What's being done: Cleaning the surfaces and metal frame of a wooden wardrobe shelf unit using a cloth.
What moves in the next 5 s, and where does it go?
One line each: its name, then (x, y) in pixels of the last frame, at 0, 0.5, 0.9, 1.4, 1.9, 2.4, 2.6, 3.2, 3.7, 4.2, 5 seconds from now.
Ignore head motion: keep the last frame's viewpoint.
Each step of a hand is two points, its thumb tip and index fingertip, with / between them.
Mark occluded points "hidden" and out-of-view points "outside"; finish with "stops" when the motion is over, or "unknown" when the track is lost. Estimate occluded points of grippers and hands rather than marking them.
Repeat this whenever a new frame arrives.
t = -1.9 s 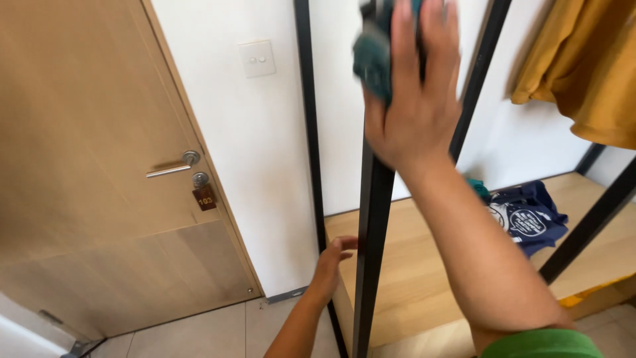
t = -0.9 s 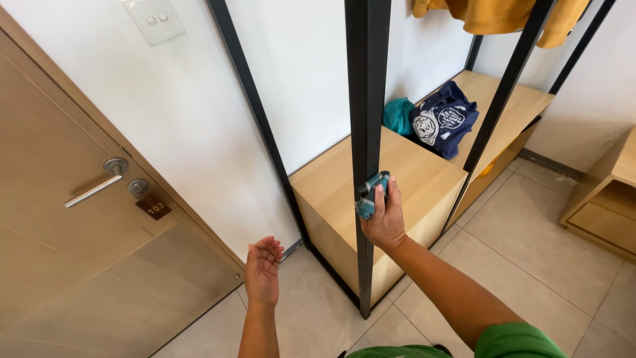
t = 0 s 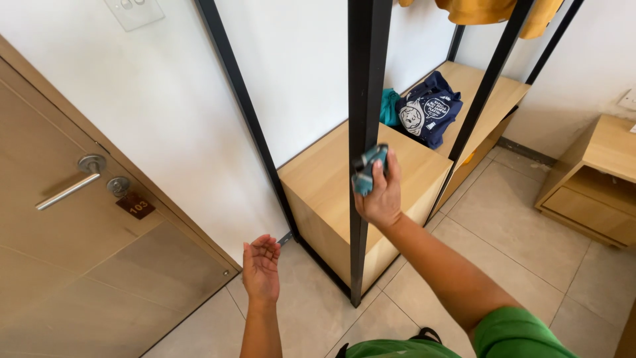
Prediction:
teal plaid cleaning cloth: (369, 169) (366, 152) (376, 105) (361, 198) (374, 109) (362, 127) (358, 116) (344, 148) (357, 214) (375, 229) (376, 264)
left hand: (245, 245)/(266, 238) (240, 249)/(262, 241) (238, 252)/(261, 243) (238, 251)/(261, 242) (230, 261)/(254, 250) (222, 275)/(246, 262) (217, 291)/(241, 277) (231, 324)/(253, 310) (243, 300)/(265, 293) (266, 252)/(284, 256) (360, 240)/(369, 242)
right hand: (358, 179)/(380, 160) (356, 166)/(378, 144) (368, 127)/(393, 98) (356, 206)/(371, 188) (362, 128)/(390, 105) (350, 141)/(375, 122) (346, 132)/(371, 112) (331, 160)/(353, 144) (348, 220)/(364, 204) (361, 228)/(387, 221) (370, 269)/(382, 257)

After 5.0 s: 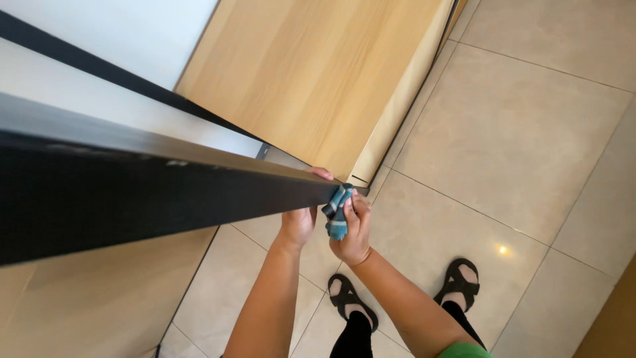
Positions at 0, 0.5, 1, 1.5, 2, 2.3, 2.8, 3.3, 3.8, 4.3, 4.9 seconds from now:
teal plaid cleaning cloth: (339, 210) (314, 225) (284, 245) (338, 229) (350, 229) (356, 219) (364, 208) (367, 206) (354, 223) (333, 227) (346, 173)
left hand: (301, 179)/(322, 172) (293, 192)/(319, 177) (289, 215)/(309, 187) (274, 237)/(295, 225) (276, 230)/(294, 222) (274, 229)/(293, 221) (276, 227)/(297, 221) (280, 222)/(300, 217) (283, 218)/(304, 213) (275, 222)/(297, 215) (103, 248)/(132, 174)
right hand: (335, 213)/(345, 200) (313, 222)/(321, 220) (286, 249)/(297, 248) (333, 224)/(344, 227) (338, 233)/(360, 226) (347, 227)/(360, 210) (368, 196)/(376, 184) (362, 215)/(375, 200) (348, 233)/(367, 217) (321, 235)/(347, 221) (336, 180)/(348, 175)

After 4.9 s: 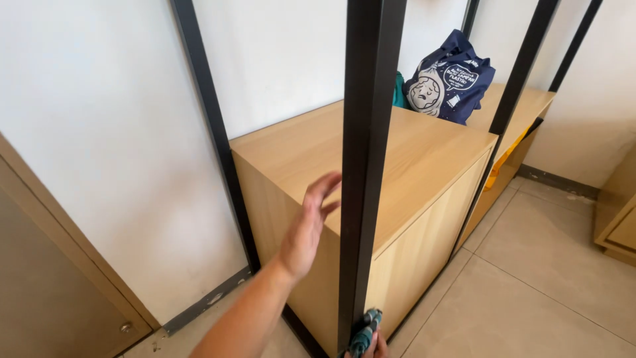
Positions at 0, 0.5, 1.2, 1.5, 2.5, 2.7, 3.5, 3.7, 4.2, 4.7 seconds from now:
teal plaid cleaning cloth: (365, 334) (420, 190) hidden hidden hidden hidden hidden hidden hidden hidden
left hand: (310, 201)/(340, 178) outside/(412, 28) outside unknown
right hand: (350, 343)/(368, 336) (438, 201)/(454, 169) unknown

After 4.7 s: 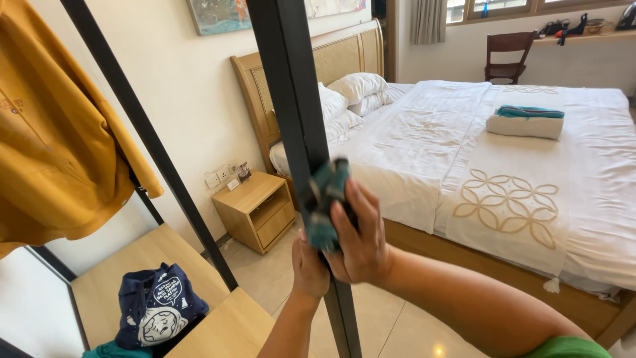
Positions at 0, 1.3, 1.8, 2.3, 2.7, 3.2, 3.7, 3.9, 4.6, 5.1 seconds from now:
teal plaid cleaning cloth: (326, 204) (318, 223) (297, 118) (336, 232) (345, 287) (334, 207) (346, 280) (337, 225) (342, 240) (357, 316)
left hand: (297, 233)/(335, 231) (295, 234)/(330, 228) (299, 229)/(334, 224) (301, 228)/(334, 219) (301, 228)/(332, 221) (298, 230)/(334, 216) (300, 232)/(334, 223) (305, 235)/(336, 223) (309, 237)/(341, 235) (326, 263)/(343, 243)
right hand: (316, 227)/(333, 193) (314, 243)/(318, 223) (300, 165)/(318, 121) (324, 254)/(337, 231) (333, 305)/(348, 288) (320, 252)/(344, 206) (340, 297)/(345, 287) (330, 263)/(340, 244) (331, 273)/(347, 259) (346, 326)/(354, 324)

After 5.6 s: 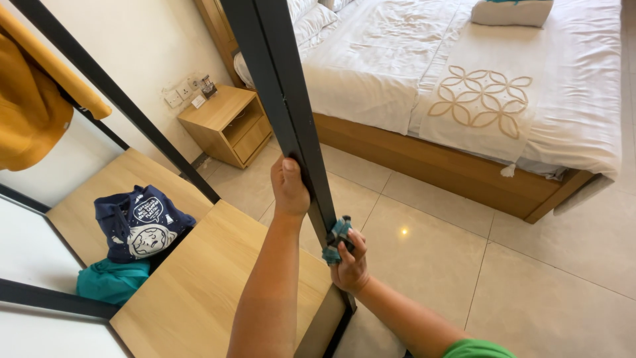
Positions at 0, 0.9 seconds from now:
teal plaid cleaning cloth: (338, 241) (345, 262)
left hand: (285, 164)/(311, 154) (290, 173)/(315, 168)
right hand: (332, 248)/(341, 240) (354, 238)/(357, 232)

